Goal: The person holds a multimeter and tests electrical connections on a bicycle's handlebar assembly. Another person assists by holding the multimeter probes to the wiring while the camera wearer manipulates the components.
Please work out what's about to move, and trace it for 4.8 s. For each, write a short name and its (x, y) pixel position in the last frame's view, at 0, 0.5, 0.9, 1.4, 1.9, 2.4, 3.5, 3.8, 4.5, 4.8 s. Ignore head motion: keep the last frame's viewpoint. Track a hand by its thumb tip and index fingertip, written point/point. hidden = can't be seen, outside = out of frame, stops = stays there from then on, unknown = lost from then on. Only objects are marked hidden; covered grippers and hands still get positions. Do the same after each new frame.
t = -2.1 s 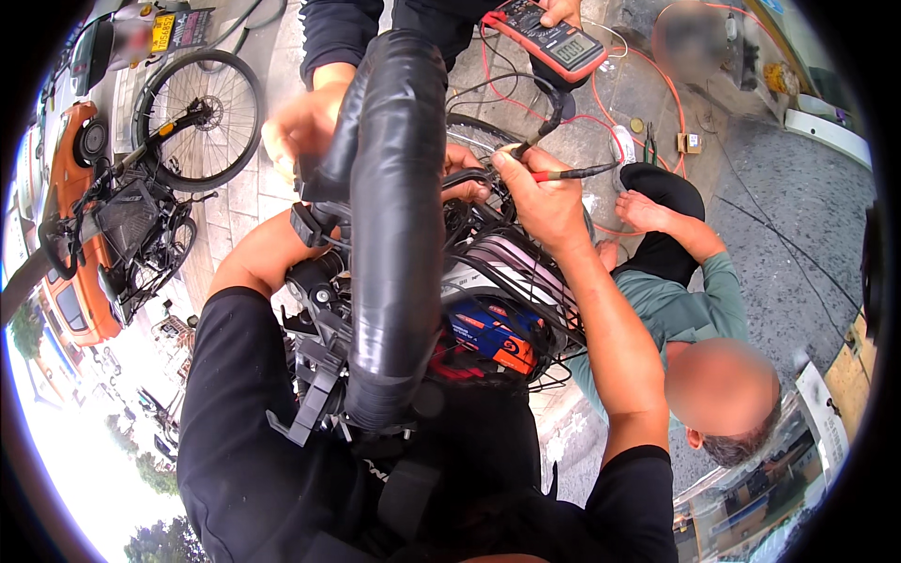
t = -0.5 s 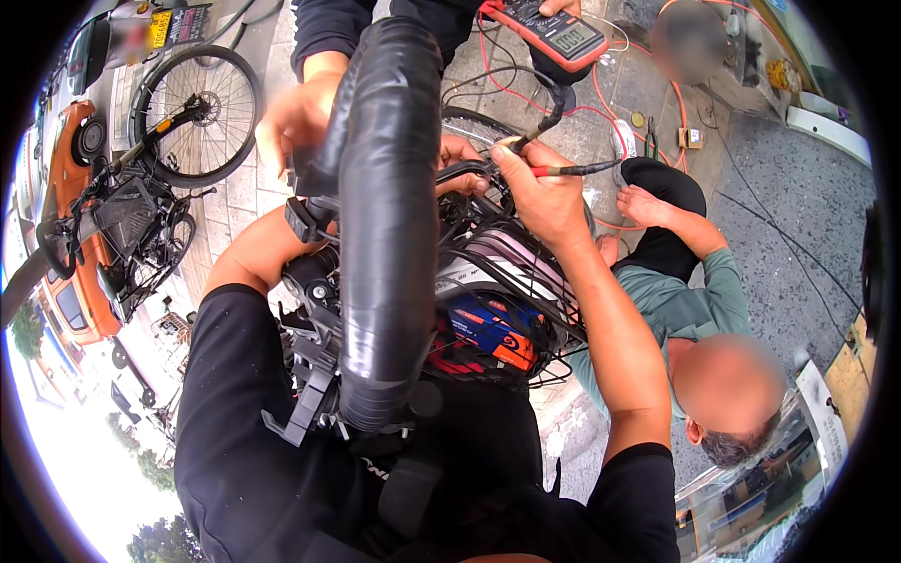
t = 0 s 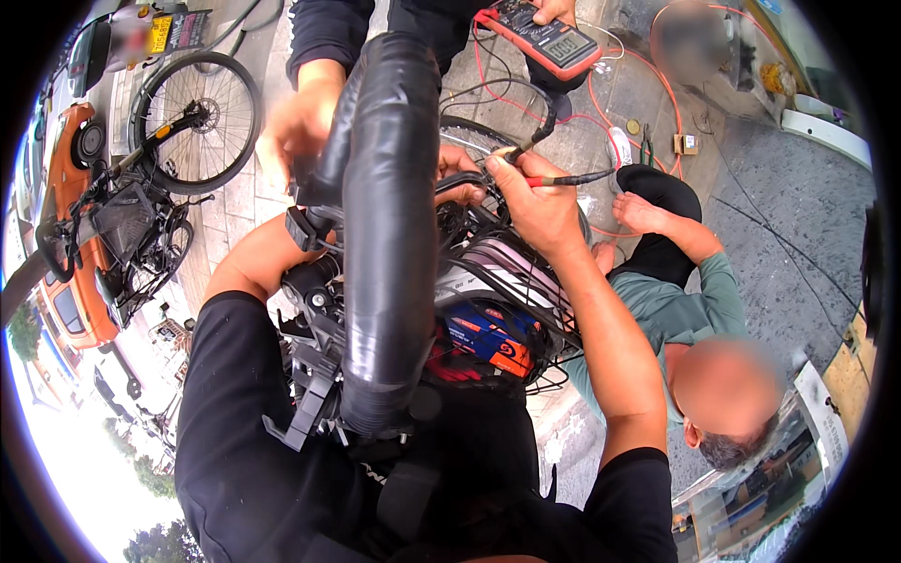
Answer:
red and black multimeter probes: (536, 182) (538, 182) (543, 184) (542, 181) (546, 183) (543, 183) (557, 182) (550, 181) (554, 183) (559, 179)
left hand: (473, 195)/(478, 187) (475, 194)/(479, 186) (479, 196)/(482, 187) (472, 193)/(473, 184) (477, 190)/(478, 184) (478, 199)/(479, 192) (491, 196)/(499, 183) (478, 184)/(482, 176) (479, 200)/(482, 191) (480, 195)/(483, 188)
right hand: (495, 164)/(492, 170) (496, 163)/(495, 172) (501, 166)/(500, 170) (497, 165)/(501, 173) (502, 166)/(504, 171) (499, 164)/(502, 174) (513, 163)/(510, 165) (504, 165)/(506, 169) (509, 161)/(513, 173) (515, 155)/(518, 167)

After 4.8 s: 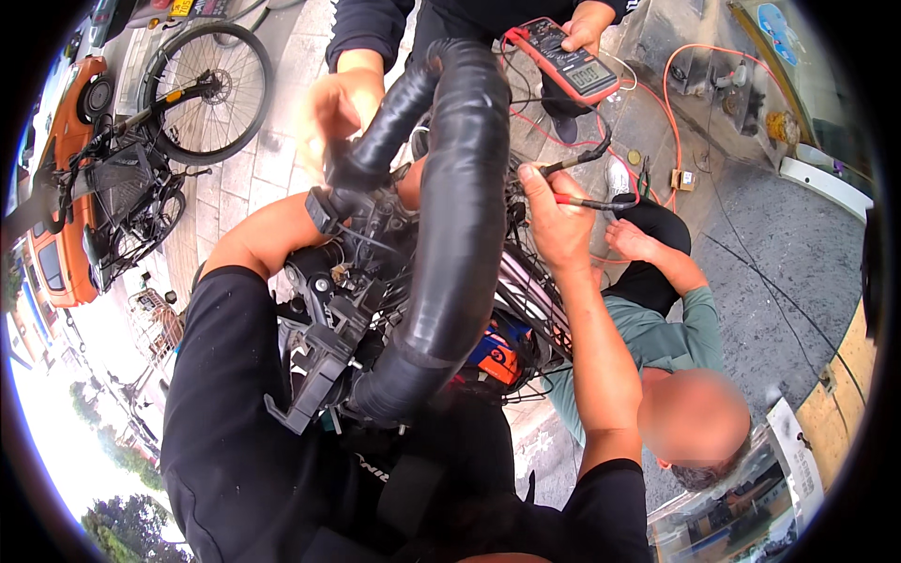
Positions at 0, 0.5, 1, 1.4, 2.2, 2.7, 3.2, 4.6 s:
right hand: (526, 171)/(527, 183) (522, 174)/(521, 174) (521, 174)/(521, 180) (515, 173)/(514, 176) (513, 176)/(511, 179) (514, 175)/(511, 178) (518, 175)/(516, 177) (508, 177)/(509, 181)

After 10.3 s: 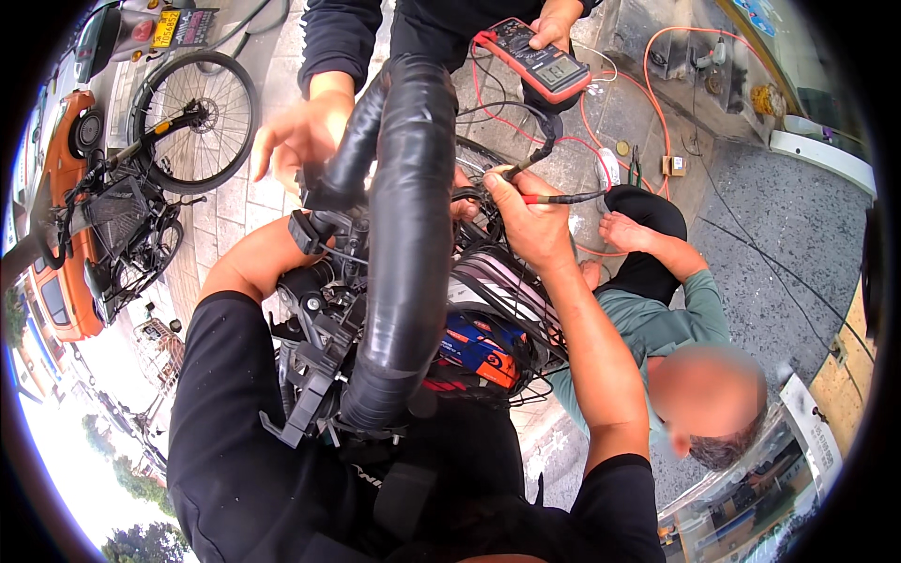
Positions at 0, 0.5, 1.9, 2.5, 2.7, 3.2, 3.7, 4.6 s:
red and black multimeter probes: (534, 198) (533, 199) (548, 199) (559, 199) (557, 199) (539, 198) stops

